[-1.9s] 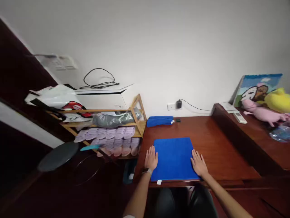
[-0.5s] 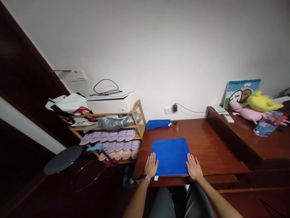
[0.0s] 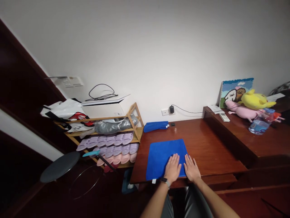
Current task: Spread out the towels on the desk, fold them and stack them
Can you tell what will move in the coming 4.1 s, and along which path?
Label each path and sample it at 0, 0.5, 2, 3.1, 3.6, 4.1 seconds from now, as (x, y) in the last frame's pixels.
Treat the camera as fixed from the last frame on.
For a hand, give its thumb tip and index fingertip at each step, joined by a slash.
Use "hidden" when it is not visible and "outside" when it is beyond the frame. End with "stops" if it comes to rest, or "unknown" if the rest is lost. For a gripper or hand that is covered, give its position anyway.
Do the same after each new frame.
blue towel: (166, 159) (166, 159) (166, 160) (193, 133) (194, 129) (195, 128)
left hand: (180, 165)/(179, 156) (152, 166)/(150, 159) (143, 174)/(146, 168) unknown
right hand: (185, 164)/(185, 156) (185, 164)/(185, 156) (181, 162)/(180, 156) (194, 132)/(196, 128) (194, 127)/(195, 123) (190, 138)/(189, 137)

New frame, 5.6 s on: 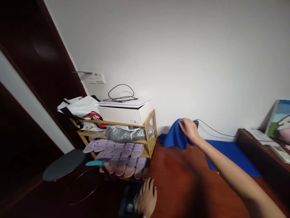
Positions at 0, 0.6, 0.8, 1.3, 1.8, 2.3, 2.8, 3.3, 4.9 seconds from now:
blue towel: (176, 136) (207, 217) outside outside outside outside outside (220, 208) (201, 200)
left hand: (152, 186)/(153, 178) (202, 177)/(193, 162) (211, 183)/(201, 170) (210, 182)/(204, 174) (235, 215)/(229, 206) (150, 174)/(148, 166) (143, 186)/(143, 177) (146, 151)/(142, 150) (141, 213)/(144, 208)
right hand: (179, 122)/(180, 122) (204, 156)/(199, 154) (216, 179)/(205, 168) (262, 214)/(245, 188) outside/(246, 209) outside outside outside unknown

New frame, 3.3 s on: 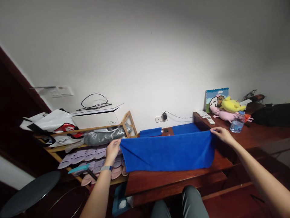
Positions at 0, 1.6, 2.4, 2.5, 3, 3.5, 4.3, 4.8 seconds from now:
blue towel: (169, 153) (171, 165) stops
left hand: (123, 139)/(121, 141) (129, 189)/(131, 186) (142, 159)/(141, 154) stops

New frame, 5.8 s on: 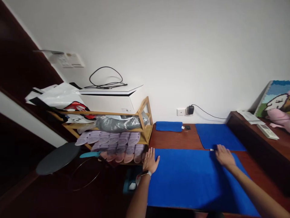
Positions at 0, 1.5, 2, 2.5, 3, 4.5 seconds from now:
right hand: (213, 151)/(215, 146) (231, 159)/(232, 153) (175, 153)/(175, 145) (178, 157)/(178, 149) (231, 159)/(232, 153) (224, 157)/(225, 151)

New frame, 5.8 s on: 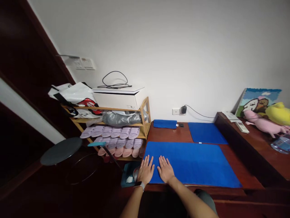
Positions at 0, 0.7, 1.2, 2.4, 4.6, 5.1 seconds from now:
blue towel: (188, 162) (188, 162) (188, 162) (188, 162) (180, 155) (183, 158)
left hand: (153, 165)/(153, 156) (152, 163)/(152, 155) (156, 154)/(155, 147) (154, 147)/(154, 142) unknown
right hand: (159, 166)/(159, 158) (224, 169)/(222, 161) (176, 153)/(177, 146) (200, 150)/(201, 145) (218, 147)/(216, 144) (218, 144)/(217, 145)

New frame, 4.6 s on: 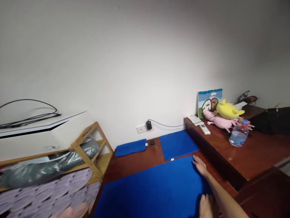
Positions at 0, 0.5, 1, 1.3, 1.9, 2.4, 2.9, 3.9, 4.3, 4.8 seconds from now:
blue towel: (152, 191) (154, 196) outside outside outside outside outside outside hidden (138, 213)
right hand: (193, 160)/(191, 157) (192, 158)/(191, 158) (155, 155)/(156, 154) (113, 177)/(113, 176) (107, 192)/(103, 192) (105, 187)/(105, 187) (131, 169)/(135, 168) (173, 190)/(176, 184) (184, 197)/(185, 188) (157, 158)/(157, 157)

